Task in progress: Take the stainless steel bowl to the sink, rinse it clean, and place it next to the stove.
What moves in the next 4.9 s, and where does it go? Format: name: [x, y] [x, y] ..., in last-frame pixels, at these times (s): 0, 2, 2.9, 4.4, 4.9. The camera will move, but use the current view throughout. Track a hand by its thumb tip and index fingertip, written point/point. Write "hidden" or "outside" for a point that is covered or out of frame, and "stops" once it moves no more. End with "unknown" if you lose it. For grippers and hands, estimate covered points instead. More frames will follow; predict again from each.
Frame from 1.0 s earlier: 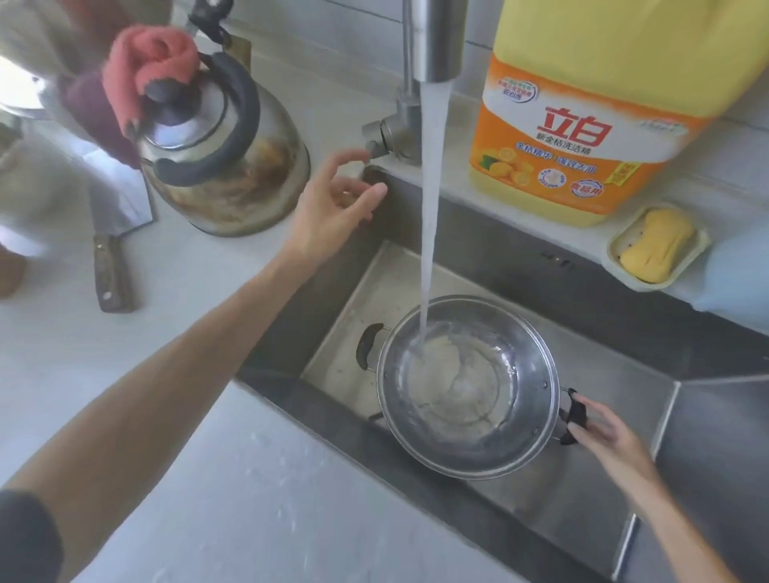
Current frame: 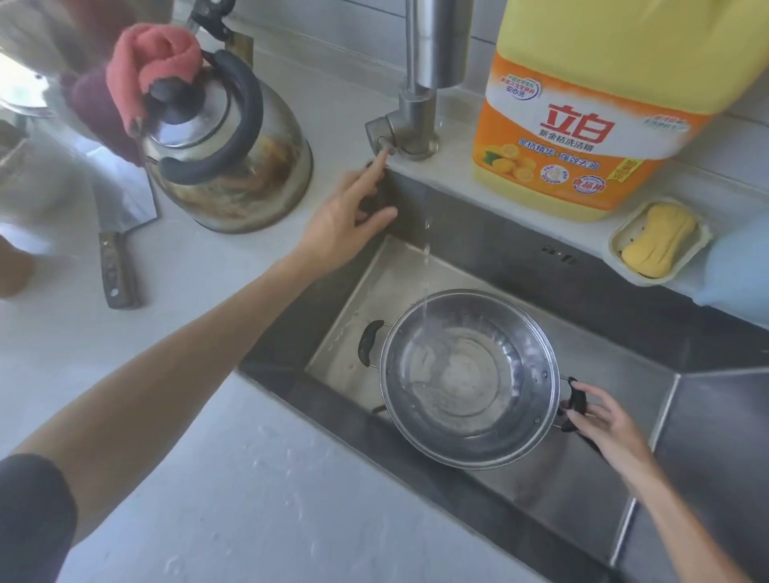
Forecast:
stainless steel bowl with two black handles: [469, 377] [762, 452] hidden hidden hidden
left hand: [389, 209]/[384, 156] [440, 299]/[476, 267] unknown
right hand: [569, 417]/[568, 389] outside unknown

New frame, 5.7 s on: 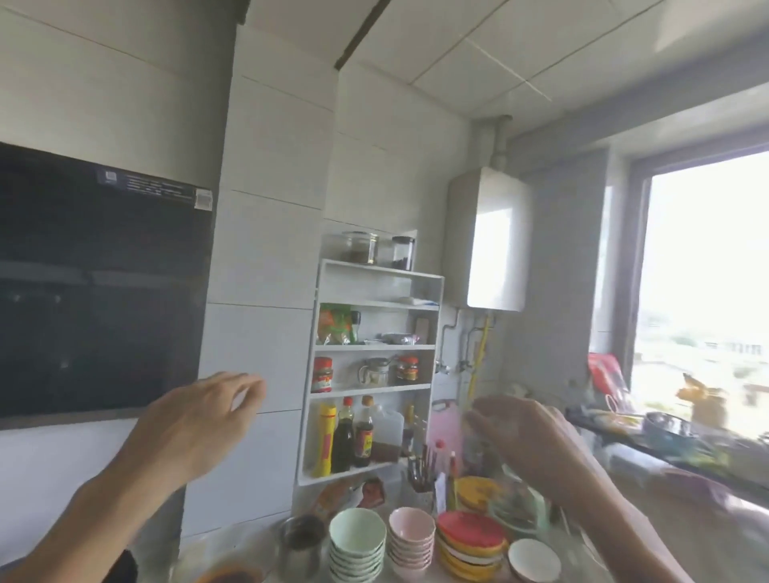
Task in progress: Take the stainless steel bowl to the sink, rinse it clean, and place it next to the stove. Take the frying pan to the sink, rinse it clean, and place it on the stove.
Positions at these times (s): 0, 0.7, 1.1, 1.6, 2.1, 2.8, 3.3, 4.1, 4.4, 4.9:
left hand: [264, 368]/[275, 368] outside/[733, 444] outside outside outside outside unknown
right hand: [465, 410]/[460, 407] outside outside outside outside unknown

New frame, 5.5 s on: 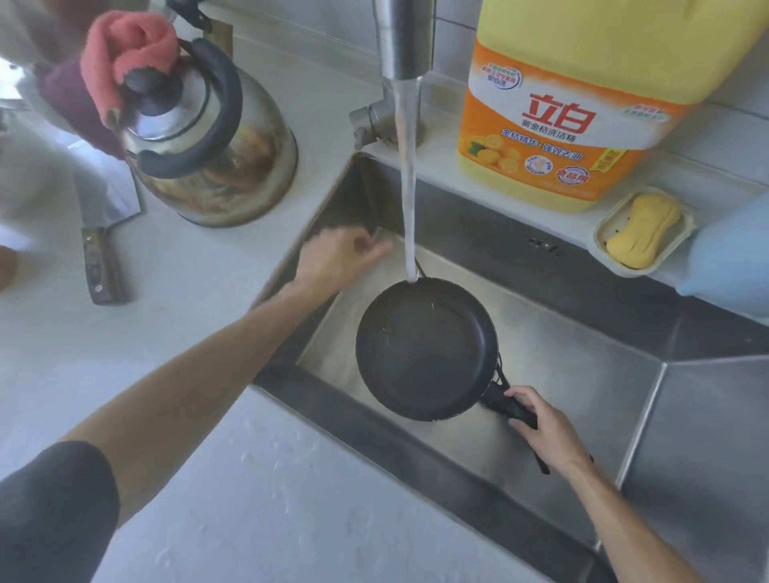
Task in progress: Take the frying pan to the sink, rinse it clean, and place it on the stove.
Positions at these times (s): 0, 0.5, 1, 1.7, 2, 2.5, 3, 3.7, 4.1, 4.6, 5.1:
black frying pan: [427, 350] [426, 348] [421, 337] [407, 344] [432, 327] [411, 335] [429, 339] [416, 346] [438, 322] [443, 307] [431, 306]
left hand: [388, 241]/[372, 248] [367, 317]/[372, 307] [349, 362]/[336, 360] [324, 309]/[303, 318] [352, 337]/[339, 330] [334, 300]/[330, 304] [345, 350]/[337, 357] [332, 319]/[326, 323] [347, 333]/[344, 326] [348, 319]/[352, 289] [348, 294]/[349, 263]
right hand: [511, 426]/[504, 400] [506, 425]/[504, 398] [549, 363]/[529, 332] [511, 416]/[503, 380] [564, 375]/[549, 341] [503, 424]/[501, 387] [570, 368]/[549, 338] [527, 411]/[518, 369] [583, 358]/[567, 334] [560, 379]/[562, 352] [537, 380]/[548, 379]

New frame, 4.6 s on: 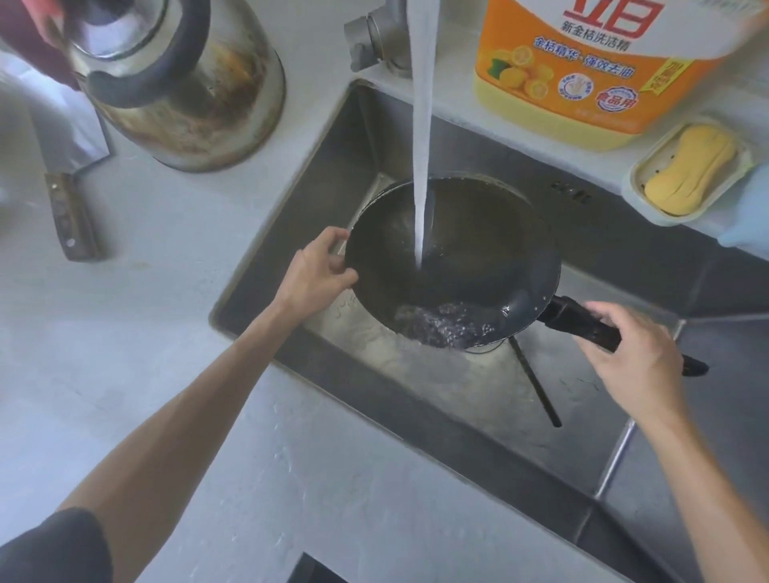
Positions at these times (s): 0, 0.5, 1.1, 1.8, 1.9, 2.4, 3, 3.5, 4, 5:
black frying pan: [453, 262] [441, 261] [437, 275] [440, 273] [441, 265] [424, 279] [445, 250] [428, 286] [436, 265] [427, 283]
left hand: [349, 276]/[352, 243] [349, 247]/[349, 213] [343, 240]/[358, 205] [350, 284]/[353, 255] [350, 281]/[352, 239] [354, 214]/[355, 195] [347, 275]/[344, 223] [367, 234]/[363, 193] [342, 312]/[351, 249] [335, 295]/[348, 270]
right hand: [577, 338]/[581, 311] [556, 341]/[566, 338] [559, 339]/[575, 335] [574, 289]/[583, 275] [578, 291]/[592, 276] [520, 349]/[528, 339] [589, 284]/[596, 273] [521, 358]/[532, 350] [591, 291]/[601, 286] [570, 300]/[575, 283]

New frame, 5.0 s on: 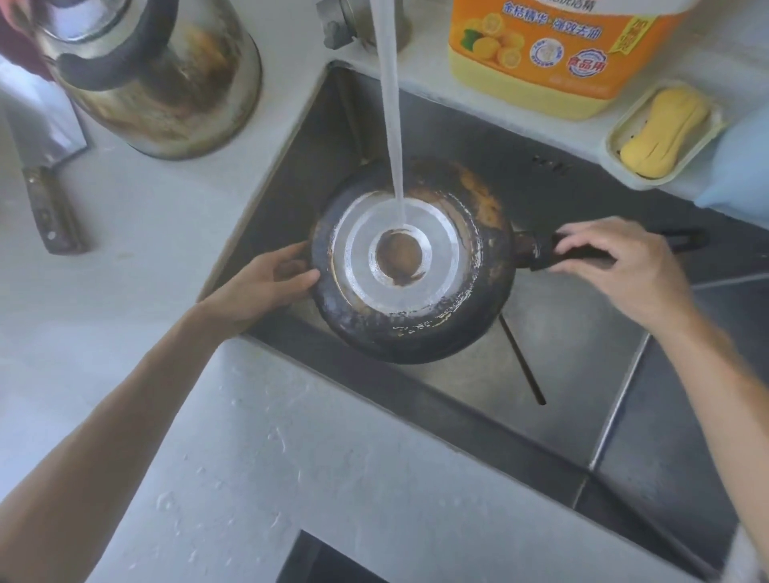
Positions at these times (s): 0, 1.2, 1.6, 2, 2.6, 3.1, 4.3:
black frying pan: [412, 258] [413, 288] [415, 285] [417, 286] [418, 287] [416, 286] [469, 231]
left hand: [321, 275]/[333, 250] [327, 262]/[350, 247] [343, 281]/[356, 244] [362, 182]/[360, 142] [330, 37]/[335, 32] [357, 226]/[361, 205] [317, 210]/[319, 216]
right hand: [553, 268]/[558, 251] [511, 334]/[513, 301] [499, 336]/[506, 310] [500, 337]/[505, 309] [501, 339]/[502, 311] [499, 331]/[495, 301] [693, 293]/[690, 267]

